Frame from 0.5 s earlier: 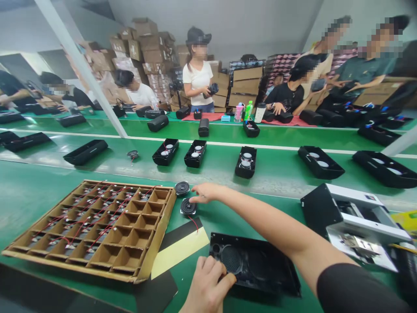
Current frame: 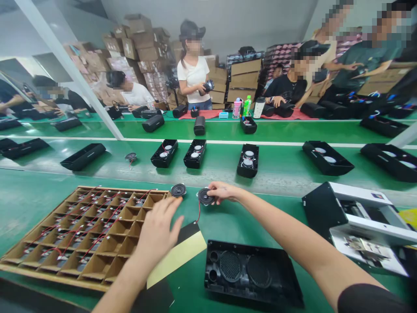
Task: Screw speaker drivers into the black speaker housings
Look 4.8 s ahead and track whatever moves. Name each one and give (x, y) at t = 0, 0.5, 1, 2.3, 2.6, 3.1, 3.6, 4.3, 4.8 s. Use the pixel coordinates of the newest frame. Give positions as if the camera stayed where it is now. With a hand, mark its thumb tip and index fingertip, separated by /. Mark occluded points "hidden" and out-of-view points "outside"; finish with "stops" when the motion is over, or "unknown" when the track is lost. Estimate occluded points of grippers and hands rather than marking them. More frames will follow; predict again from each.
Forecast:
round speaker driver with wires: (206, 197) (260, 205) (264, 218) (267, 270) (264, 268) (263, 267) (263, 266) (263, 267) (267, 261)
round speaker driver with wires: (178, 190) (182, 188) (202, 198) (231, 265) (233, 264) (233, 262) (234, 264) (234, 264) (239, 258)
left hand: (180, 217)/(183, 201) (189, 187)/(188, 182) (205, 199)/(201, 184) (228, 273)/(233, 255) (230, 269)/(234, 256) (233, 271)/(234, 258) (232, 272)/(235, 259) (233, 273)/(235, 259) (235, 287)/(238, 245)
right hand: (202, 194)/(203, 195) (266, 202)/(258, 195) (266, 225)/(262, 212) (272, 284)/(267, 260) (264, 281)/(263, 260) (262, 280)/(260, 259) (262, 278)/(261, 259) (260, 278)/(260, 259) (286, 269)/(280, 257)

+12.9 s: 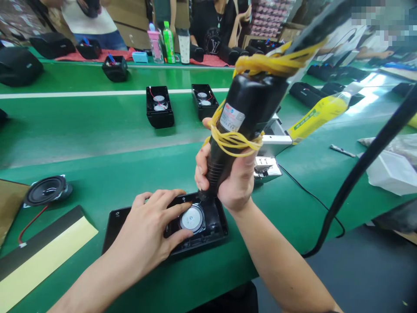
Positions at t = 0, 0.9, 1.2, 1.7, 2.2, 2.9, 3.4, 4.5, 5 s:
black electric screwdriver with yellow bands: (236, 130) (206, 152) hidden (399, 93) hidden (173, 133) (167, 138) (160, 141) (264, 135)
black speaker housing: (2, 117) (2, 117) (2, 117) (2, 117) (2, 117) (2, 117) (2, 117) (2, 117) outside
left hand: (189, 225)/(192, 207) (183, 224)/(191, 206) (183, 222)/(188, 204) (181, 223)/(179, 190) (188, 233)/(178, 195) (197, 235)/(174, 209) (197, 235)/(173, 211) (190, 233)/(177, 200) (58, 137)/(43, 130)
right hand: (253, 142)/(211, 143) (221, 171)/(192, 170) unknown

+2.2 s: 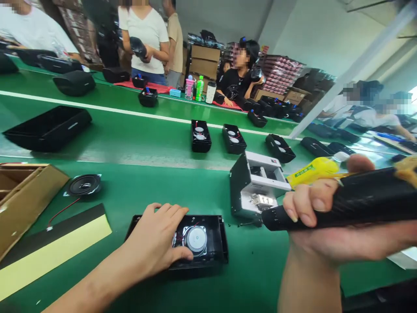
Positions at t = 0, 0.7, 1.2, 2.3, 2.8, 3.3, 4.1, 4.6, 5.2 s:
black electric screwdriver with yellow bands: (345, 202) (216, 173) (211, 174) (209, 177) (269, 186) (329, 196) (352, 180) (376, 196) (215, 165)
black speaker housing: (49, 130) (49, 130) (49, 130) (49, 130) (76, 122) (144, 141) (177, 178) stops
left hand: (190, 253)/(187, 214) (199, 257)/(182, 227) (199, 257)/(181, 227) (194, 253)/(187, 218) (106, 143)/(98, 136) (125, 152)/(128, 151) (154, 188)/(161, 189) unknown
right hand: outside/(356, 157) (231, 178)/(201, 160) (222, 179)/(196, 163) (227, 187)/(199, 163) unknown

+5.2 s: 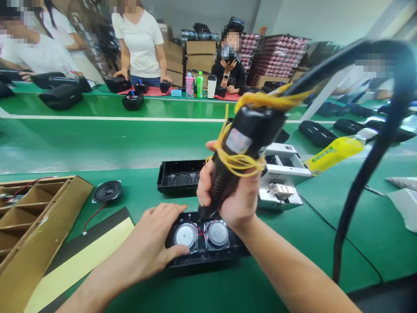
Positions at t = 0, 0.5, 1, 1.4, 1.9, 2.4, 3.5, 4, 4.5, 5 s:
black electric screwdriver with yellow bands: (236, 156) (272, 153) (293, 165) (309, 167) (315, 166) (319, 169) (251, 162) (226, 165) (220, 166) (216, 171)
left hand: (182, 246)/(187, 212) (179, 225)/(175, 230) (184, 216)/(179, 227) (176, 215)/(176, 228) (178, 216)/(176, 228) (185, 222)/(186, 228) (181, 248)/(188, 228) (185, 247)/(191, 226) stops
right hand: (259, 162)/(211, 164) (292, 160)/(236, 148) (338, 151)/(262, 148) (353, 154)/(276, 149) (346, 153)/(280, 150) (369, 156)/(284, 149) (272, 163)/(228, 152) (240, 167)/(209, 175) (234, 170)/(202, 173) (226, 179)/(200, 184)

